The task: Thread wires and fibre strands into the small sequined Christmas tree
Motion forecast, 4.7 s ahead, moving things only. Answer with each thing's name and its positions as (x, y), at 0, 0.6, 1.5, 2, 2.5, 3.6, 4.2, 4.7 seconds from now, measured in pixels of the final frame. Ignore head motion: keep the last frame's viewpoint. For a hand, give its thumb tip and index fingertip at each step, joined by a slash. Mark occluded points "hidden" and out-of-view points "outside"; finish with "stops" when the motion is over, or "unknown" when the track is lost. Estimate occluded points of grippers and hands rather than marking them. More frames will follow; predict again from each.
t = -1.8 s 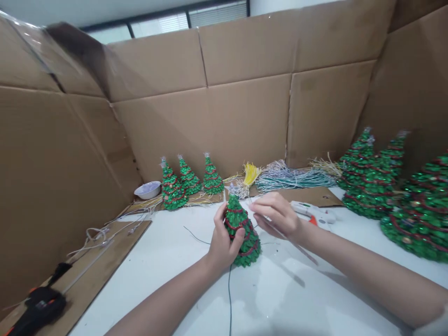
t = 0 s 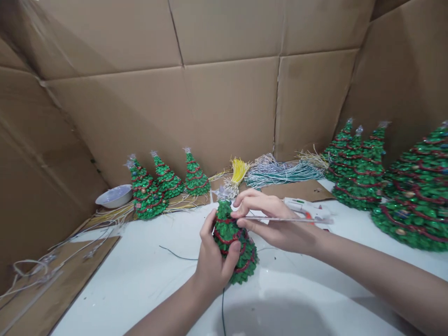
long thin flat craft blade: (281, 219) (280, 248) (286, 240) (292, 232) (290, 230) (291, 233) stops
right hand: (238, 223)/(241, 228) (239, 256)/(231, 227) (266, 293)/(232, 228) (262, 242)/(233, 218) (252, 227)/(235, 224) (251, 227)/(235, 222) (251, 229)/(233, 222) (247, 230)/(235, 222)

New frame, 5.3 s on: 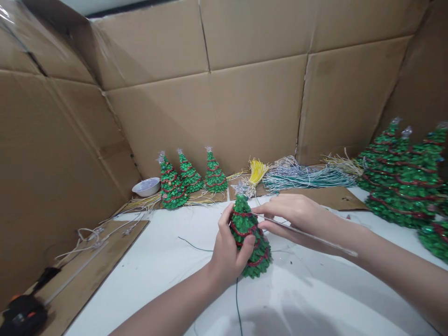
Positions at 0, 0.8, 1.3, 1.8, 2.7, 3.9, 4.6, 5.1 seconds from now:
long thin flat craft blade: (308, 235) (307, 232) (304, 245) (306, 236) (305, 239) (306, 248) (306, 251) (332, 226)
right hand: (261, 227)/(254, 223) (259, 220)/(257, 217) (258, 228)/(260, 229) (258, 224)/(259, 222) (259, 225)/(258, 223) (261, 222)/(261, 227) (261, 226)/(264, 233) (282, 201)/(277, 203)

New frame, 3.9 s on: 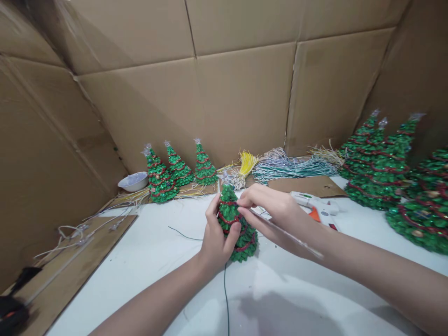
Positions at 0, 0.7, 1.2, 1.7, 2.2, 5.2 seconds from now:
long thin flat craft blade: (283, 232) (284, 235) (306, 210) (299, 236) (321, 230) (267, 216)
right hand: (244, 211)/(244, 216) (244, 215)/(247, 221) (263, 189)/(258, 191) (259, 205)/(242, 202) (266, 204)/(260, 202) (265, 193)/(273, 196)

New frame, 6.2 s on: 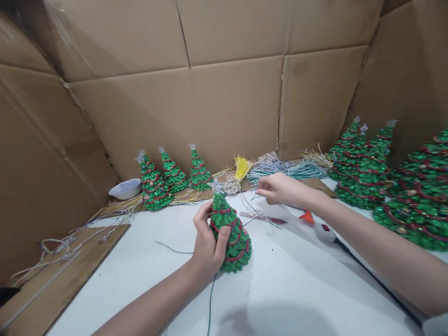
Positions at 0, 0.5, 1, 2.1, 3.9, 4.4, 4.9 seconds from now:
small green sequined Christmas tree: (229, 234) (217, 220) stops
left hand: (223, 226)/(210, 203) (213, 212)/(199, 197) (219, 213)/(205, 195) (229, 174)/(228, 172) stops
right hand: (256, 190)/(260, 193) (225, 180)/(221, 176) (227, 182)/(227, 180) (226, 181)/(226, 178) (227, 173)/(227, 172) unknown

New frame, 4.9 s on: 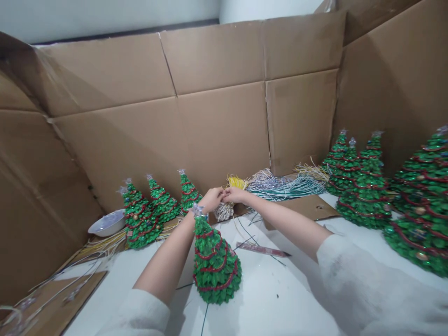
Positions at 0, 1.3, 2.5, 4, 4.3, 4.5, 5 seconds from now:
small bunch of yellow and white wires: hidden (223, 194) hidden (205, 189) (192, 170) (172, 137) (205, 105)
right hand: (219, 197)/(219, 195) (222, 201)/(223, 199) (217, 207)/(218, 204) unknown

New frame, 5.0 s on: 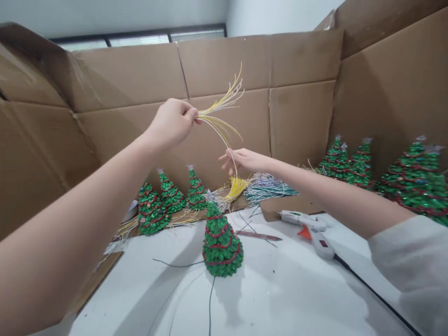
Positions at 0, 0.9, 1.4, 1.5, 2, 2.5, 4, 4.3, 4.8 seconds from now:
small bunch of yellow and white wires: (219, 109) (261, 163) (241, 215) (240, 221) (240, 241) stops
left hand: (194, 114)/(196, 127) (250, 156)/(244, 167) (234, 217)/(236, 201) (232, 222)/(236, 206) (232, 234)/(235, 240) (227, 231)/(231, 220) (232, 227)/(235, 218) (236, 241)/(239, 221) (229, 233)/(235, 226)
right hand: (226, 150)/(220, 163) (262, 178)/(278, 182) (253, 219)/(262, 230) (253, 226)/(258, 239) (254, 241)/(247, 246) (251, 240)/(263, 257) (255, 234)/(251, 246) (254, 233)/(253, 247) (250, 246)/(265, 258)

